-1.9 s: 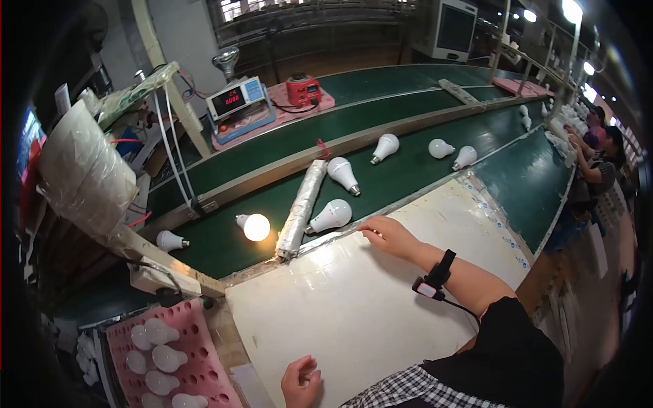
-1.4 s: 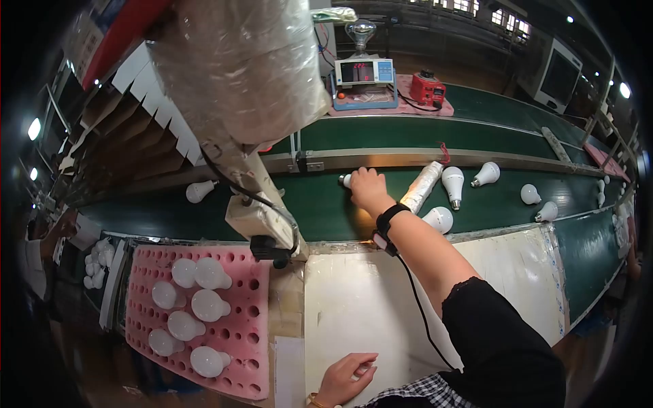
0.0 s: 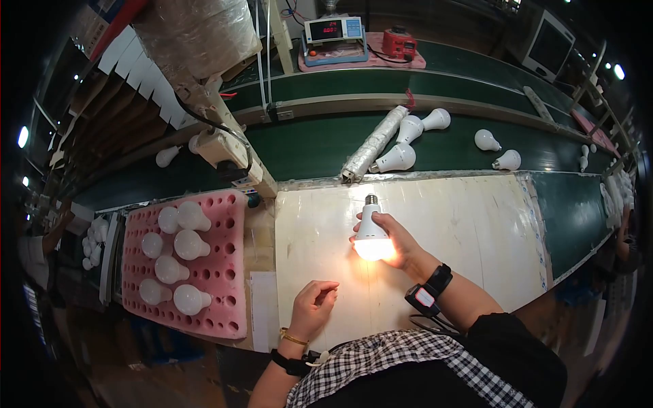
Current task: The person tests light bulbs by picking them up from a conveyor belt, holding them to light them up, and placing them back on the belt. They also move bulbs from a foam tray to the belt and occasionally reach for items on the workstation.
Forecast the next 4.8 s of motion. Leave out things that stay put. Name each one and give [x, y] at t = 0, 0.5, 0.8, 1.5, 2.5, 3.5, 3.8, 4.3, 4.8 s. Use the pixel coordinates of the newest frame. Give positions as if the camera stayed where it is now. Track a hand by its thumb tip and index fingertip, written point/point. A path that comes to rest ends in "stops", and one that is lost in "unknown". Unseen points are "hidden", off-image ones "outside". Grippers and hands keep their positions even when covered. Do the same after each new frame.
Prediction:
white light bulb: [371, 234] [347, 193] [280, 125] stops
white light bulb: [396, 158] [396, 158] [390, 163] [387, 247] [389, 252] [305, 126] stops
white light bulb: [409, 130] [409, 130] [409, 130] [409, 130] [409, 130] [387, 233] [385, 246] stops
right hand: [375, 214]/[359, 217] [358, 180]/[344, 183] [394, 164]/[395, 159] [389, 227]/[374, 224] [386, 233]/[374, 226] [392, 211]/[372, 213] [384, 228]/[371, 222] stops

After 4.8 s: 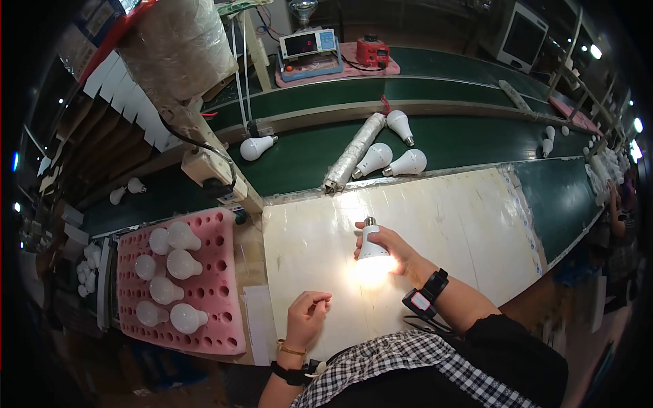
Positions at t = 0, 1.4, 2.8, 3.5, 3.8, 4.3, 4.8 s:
white light bulb: [373, 253] [183, 184] stops
white light bulb: [374, 159] [365, 243] [232, 145] stops
white light bulb: [408, 163] [408, 163] [379, 151] [388, 196] [384, 236] [370, 249] [365, 256]
right hand: [369, 236]/[358, 227] [369, 218]/[356, 220] [378, 169]/[372, 163] [391, 197]/[390, 187] [383, 230]/[390, 226] [366, 235]/[352, 230] [367, 237]/[352, 237]

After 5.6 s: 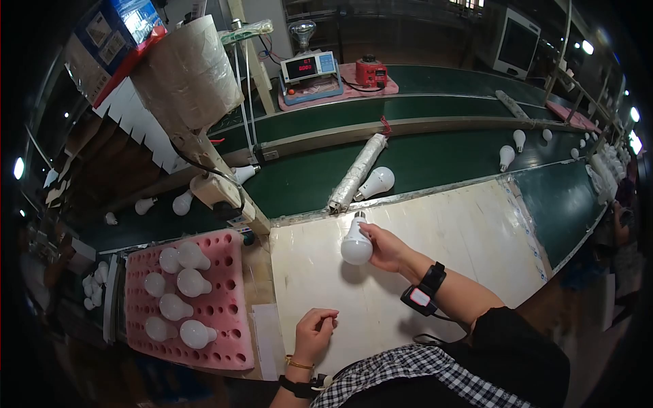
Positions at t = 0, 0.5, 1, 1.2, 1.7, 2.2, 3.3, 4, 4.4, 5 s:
white light bulb: [356, 243] [302, 147] [302, 147] [302, 147] [302, 147] [302, 147] [302, 147] [302, 147] [302, 147] hidden
white light bulb: [377, 183] [382, 189] [400, 207] [400, 206] [414, 199] [414, 198] [417, 198] [427, 191] [411, 197] [397, 200]
left hand: [328, 318]/[335, 315] [259, 307]/[264, 296] outside outside outside [241, 112]/[233, 113] [247, 89]/[227, 86] [366, 237]/[373, 223] [314, 355]/[304, 339] [316, 352]/[307, 336]
right hand: [361, 226]/[348, 230] [380, 201]/[386, 186] [391, 196]/[381, 199] [390, 198]/[379, 199] [401, 189]/[386, 192] [400, 191]/[385, 192] [397, 193]/[387, 195] [401, 191]/[389, 191] [395, 194]/[381, 193] [393, 197]/[379, 195]

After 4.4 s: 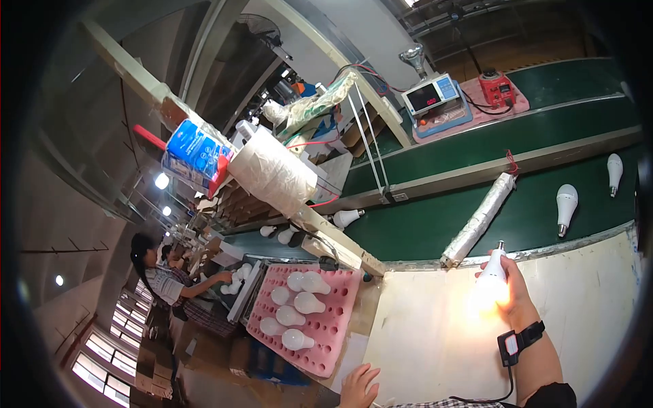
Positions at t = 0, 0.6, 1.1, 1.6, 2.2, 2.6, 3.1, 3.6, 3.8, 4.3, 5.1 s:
white light bulb: [492, 280] [504, 269] [505, 261] [365, 212] stops
white light bulb: [566, 206] [566, 206] [566, 206] [566, 206] [542, 207] [541, 202] [532, 209] [527, 213] [527, 213] [525, 212] [518, 209]
left hand: [376, 387]/[376, 372] [376, 386]/[376, 371] [373, 380]/[373, 367] [330, 228]/[318, 209] [322, 206]/[314, 189] [315, 190]/[308, 175] [310, 198]/[310, 181] [301, 194]/[301, 174] [299, 193]/[300, 175] [296, 191]/[296, 172] [301, 203]/[303, 185]
right hand: [501, 258]/[491, 253] [500, 261]/[489, 254] [497, 249]/[489, 246] [506, 230]/[502, 215] [533, 220]/[523, 206] [532, 219]/[524, 202] [528, 221]/[528, 198] [522, 224]/[525, 199] [518, 222]/[523, 196] [518, 224]/[524, 199] [513, 208]/[509, 199]

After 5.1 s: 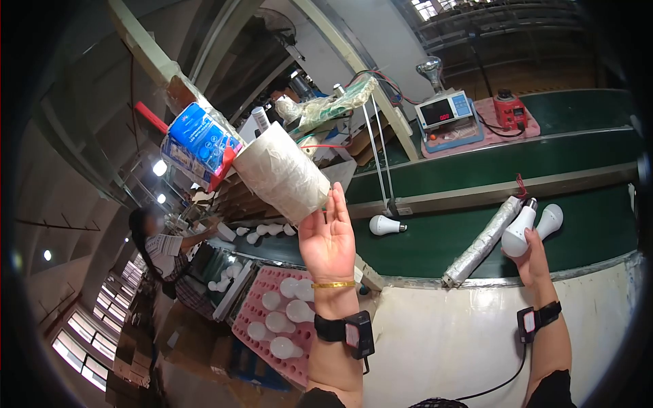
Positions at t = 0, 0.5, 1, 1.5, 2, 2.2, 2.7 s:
white light bulb: [518, 233] [460, 291] [461, 320] [463, 314] [449, 323] [422, 339] [349, 361]
left hand: [310, 209]/[314, 190] [368, 377]/[376, 372] [355, 392]/[358, 388] [355, 392]/[358, 388] [354, 390]/[357, 385] [374, 387]/[373, 371] [379, 379]/[361, 356]
right hand: [522, 233]/[517, 224] [475, 287]/[464, 268] [469, 301]/[456, 295] [474, 297]/[464, 291] [463, 303]/[456, 297] [438, 318]/[433, 312] [383, 340]/[382, 329]

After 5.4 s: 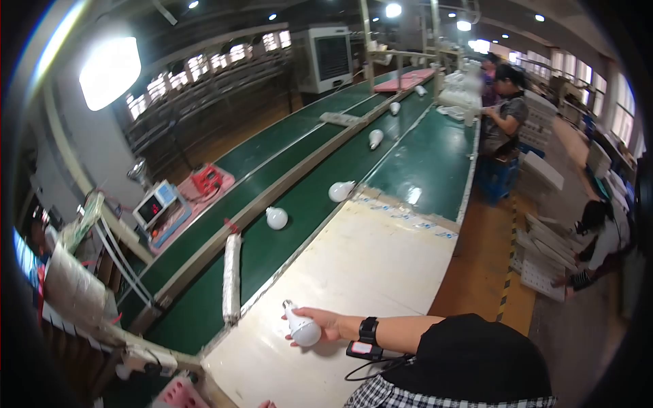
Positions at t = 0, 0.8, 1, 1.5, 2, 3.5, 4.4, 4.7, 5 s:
white light bulb: hidden [299, 335] [298, 336] [232, 308] [179, 305] stops
white light bulb: [276, 217] [276, 217] [276, 217] [276, 217] [262, 243] [259, 258] [254, 275] [256, 275] [258, 280]

